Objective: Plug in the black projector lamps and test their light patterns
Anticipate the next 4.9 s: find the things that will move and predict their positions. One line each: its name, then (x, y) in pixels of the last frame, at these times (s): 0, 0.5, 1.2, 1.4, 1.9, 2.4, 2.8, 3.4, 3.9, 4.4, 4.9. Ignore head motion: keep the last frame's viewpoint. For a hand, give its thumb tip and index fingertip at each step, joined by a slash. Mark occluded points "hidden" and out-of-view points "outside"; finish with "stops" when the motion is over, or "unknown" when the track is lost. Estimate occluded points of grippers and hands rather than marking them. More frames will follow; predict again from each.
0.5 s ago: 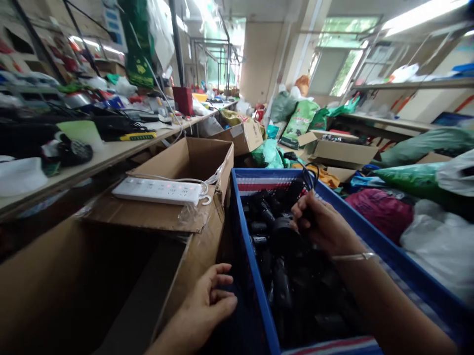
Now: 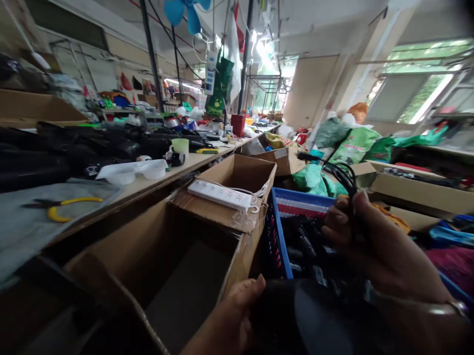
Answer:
black projector lamp with cord: (311, 318) (272, 292) (246, 263) (252, 276) (207, 257) (203, 236) (204, 221) (207, 218) (209, 219) stops
left hand: (265, 274)/(274, 289) (258, 303)/(243, 260) (228, 270)/(221, 258) (230, 276)/(222, 263) (182, 259)/(175, 253) (184, 247)/(180, 245) (181, 233)/(177, 230) (178, 230)/(175, 227) stops
right hand: (349, 194)/(340, 209) (283, 302)/(285, 264) (273, 272)/(272, 258) unknown

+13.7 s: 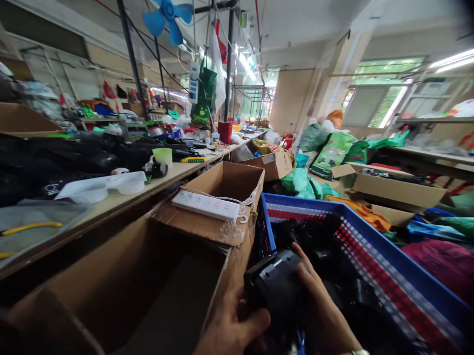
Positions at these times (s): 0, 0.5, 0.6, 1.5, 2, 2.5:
black projector lamp with cord: (278, 286) (251, 268) (238, 267) (184, 252) (188, 252) (188, 231)
left hand: (264, 308)/(253, 283) (236, 284)/(232, 295) (226, 280)/(221, 282) (159, 265)/(153, 267) (169, 265)/(166, 268) (165, 250)/(162, 250)
right hand: (298, 270)/(294, 245) (243, 275)/(265, 239) (236, 280)/(251, 237) (229, 197)/(231, 203) (223, 201)/(222, 204) (222, 202)/(222, 204)

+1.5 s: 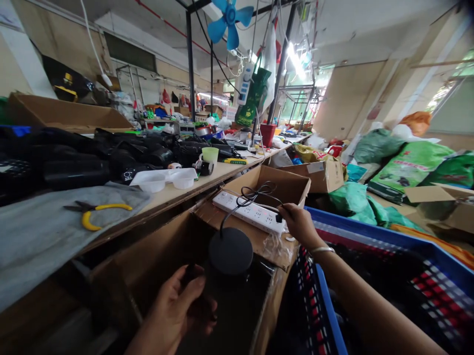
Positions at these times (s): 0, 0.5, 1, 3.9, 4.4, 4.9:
black projector lamp with cord: (229, 262) (230, 262) (230, 238) (223, 239) (238, 233) (240, 232)
left hand: (210, 276)/(200, 272) (214, 273)/(208, 274) (212, 257)/(207, 254) (200, 255)/(198, 256) stops
right hand: (279, 209)/(278, 216) (268, 212)/(266, 214) (267, 212)/(265, 214) unknown

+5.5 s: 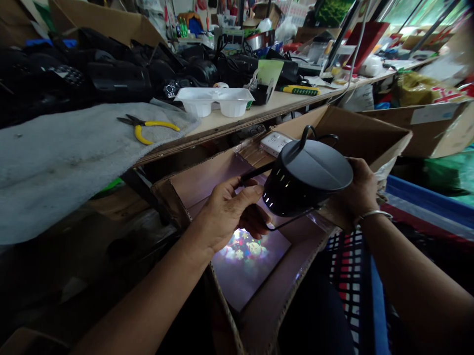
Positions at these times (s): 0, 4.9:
black projector lamp with cord: (305, 177) (280, 206)
left hand: (264, 188)/(260, 190) (260, 210)/(251, 201)

